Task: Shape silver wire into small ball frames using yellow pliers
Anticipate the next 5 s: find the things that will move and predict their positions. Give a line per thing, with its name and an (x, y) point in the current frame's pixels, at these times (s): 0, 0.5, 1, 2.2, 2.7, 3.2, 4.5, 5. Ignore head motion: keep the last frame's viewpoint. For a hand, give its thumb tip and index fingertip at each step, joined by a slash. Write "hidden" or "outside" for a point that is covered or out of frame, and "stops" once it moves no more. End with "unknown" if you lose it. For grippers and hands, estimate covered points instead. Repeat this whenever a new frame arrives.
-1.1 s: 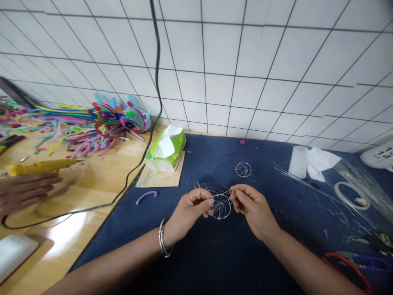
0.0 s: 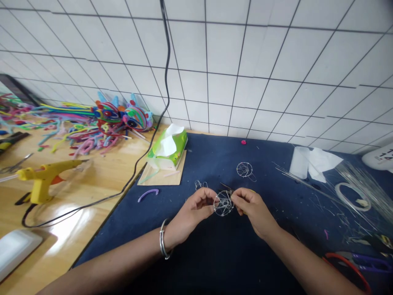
silver wire ball frame: (223, 204) (223, 212) (220, 212) (225, 210) (222, 213) (220, 214) (224, 213) (225, 209)
left hand: (217, 206)/(218, 200) (220, 211)/(219, 206) (218, 212)/(216, 208) (220, 215)/(223, 215) (218, 209)/(217, 210) (217, 204)/(214, 208) (221, 213)/(219, 214) (223, 217)/(220, 218)
right hand: (234, 196)/(234, 203) (231, 201)/(233, 207) (226, 211)/(225, 204) (229, 208)/(228, 198) (227, 212)/(224, 202) (227, 209)/(225, 205) (231, 207)/(226, 195) (233, 204)/(231, 198)

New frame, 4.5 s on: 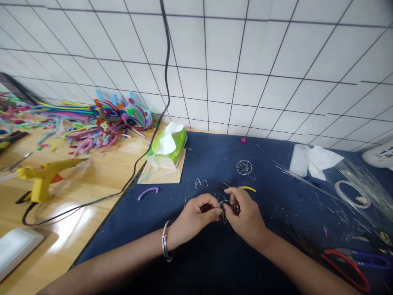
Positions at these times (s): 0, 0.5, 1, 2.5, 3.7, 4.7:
left hand: (221, 211)/(219, 212) (222, 215)/(219, 216) (218, 208)/(212, 216) (218, 203)/(210, 214) (219, 204)/(212, 216) (216, 201)/(208, 214)
right hand: (230, 205)/(226, 193) (233, 202)/(231, 196) (230, 213)/(224, 197) (225, 208)/(225, 205) (230, 205)/(228, 202) (227, 205)/(220, 205)

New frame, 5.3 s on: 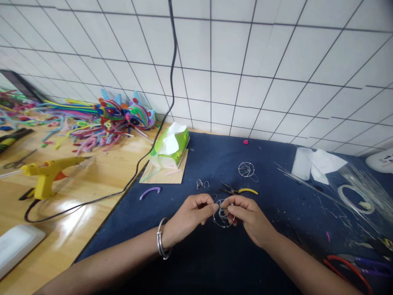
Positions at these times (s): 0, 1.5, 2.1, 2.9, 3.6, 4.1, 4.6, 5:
left hand: (219, 204)/(211, 216) (220, 205)/(212, 217) (220, 206)/(211, 218) (218, 204)/(210, 216) (220, 212)/(214, 220) (215, 203)/(207, 216) (221, 216)/(215, 224) (223, 220)/(215, 230)
right hand: (229, 208)/(223, 208) (229, 210)/(223, 210) (229, 210)/(223, 209) (232, 205)/(225, 200) (222, 223)/(221, 211) (241, 200)/(229, 209) (232, 211)/(232, 205) (233, 211)/(225, 203)

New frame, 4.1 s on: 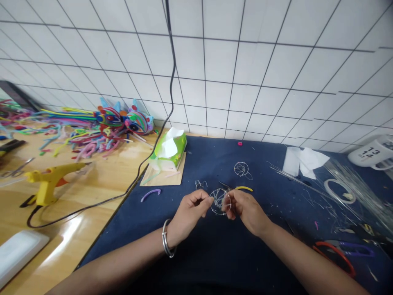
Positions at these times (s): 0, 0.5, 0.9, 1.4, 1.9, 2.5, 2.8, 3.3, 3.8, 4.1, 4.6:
silver wire ball frame: (220, 202) (225, 207) (225, 208) (224, 207) (224, 207) (227, 209) (227, 209) (224, 205) (221, 208) (222, 212) (224, 212)
left hand: (212, 197)/(206, 209) (218, 209)/(213, 216) (220, 212)/(214, 221) (215, 206)/(209, 215) (217, 208)/(213, 216) (219, 210)/(216, 218) (220, 209)/(217, 217) (217, 206)/(215, 213) (216, 206)/(213, 209) (212, 197)/(214, 202) (217, 205)/(216, 198)
right hand: (235, 193)/(225, 202) (228, 204)/(228, 199) (229, 203)/(222, 197) (231, 196)/(226, 195) (236, 192)/(234, 188) (239, 190)/(236, 189) (240, 191)/(237, 189) (233, 197)/(231, 191) (228, 205)/(232, 205) (227, 206)/(231, 207) (229, 203)/(237, 207)

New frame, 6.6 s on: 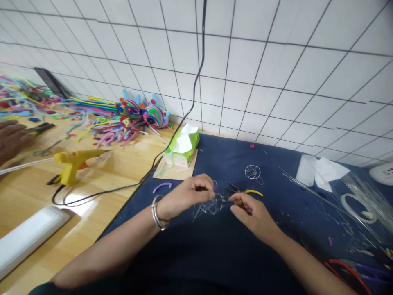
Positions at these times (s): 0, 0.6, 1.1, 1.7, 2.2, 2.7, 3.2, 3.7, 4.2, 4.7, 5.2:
silver wire ball frame: (214, 203) (202, 180) (205, 183) (223, 192) (227, 193) (229, 193) (230, 197) (224, 214) (224, 214) (224, 219) (223, 222)
left hand: (215, 195)/(212, 198) (202, 175)/(201, 180) (204, 176)/(206, 179) (215, 184)/(215, 189) (218, 187)/(219, 190) (221, 192)/(222, 194) (222, 197)/(221, 193) (222, 207)/(227, 204) (221, 204)/(226, 205) (222, 208)/(228, 211) (222, 211)/(226, 213)
right hand: (233, 208)/(230, 203) (222, 193)/(222, 193) (223, 194)/(222, 194) (240, 201)/(236, 199) (236, 199)/(234, 199) (240, 196)/(237, 197) (239, 202)/(236, 204) (233, 212)/(231, 213) (232, 210)/(230, 212) (232, 213)/(229, 216) (236, 214)/(233, 215)

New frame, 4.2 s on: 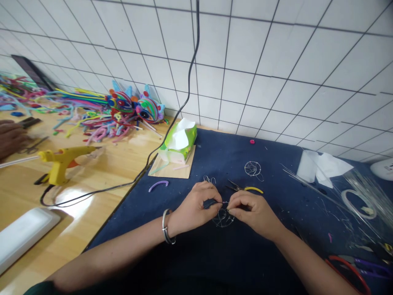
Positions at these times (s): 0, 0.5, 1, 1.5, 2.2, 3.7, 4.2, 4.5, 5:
silver wire ball frame: (223, 216) (224, 221) (223, 224) (224, 228) (224, 230) (221, 229) (218, 217) (215, 208) (217, 212)
yellow-handled pliers: (242, 190) (242, 190) (242, 190) (242, 190) (242, 190) (244, 191) (243, 194) (246, 205) (241, 205)
left hand: (220, 205)/(225, 206) (221, 209)/(228, 212) (221, 212)/(225, 214) (221, 217)/(225, 219) unknown
right hand: (232, 210)/(230, 212) (232, 214)/(228, 217) (236, 215)/(233, 216) (241, 211)/(231, 211) (239, 215)/(229, 217) (243, 195)/(241, 186) (249, 200)/(244, 192) (246, 215)/(246, 203) (244, 212)/(241, 200)

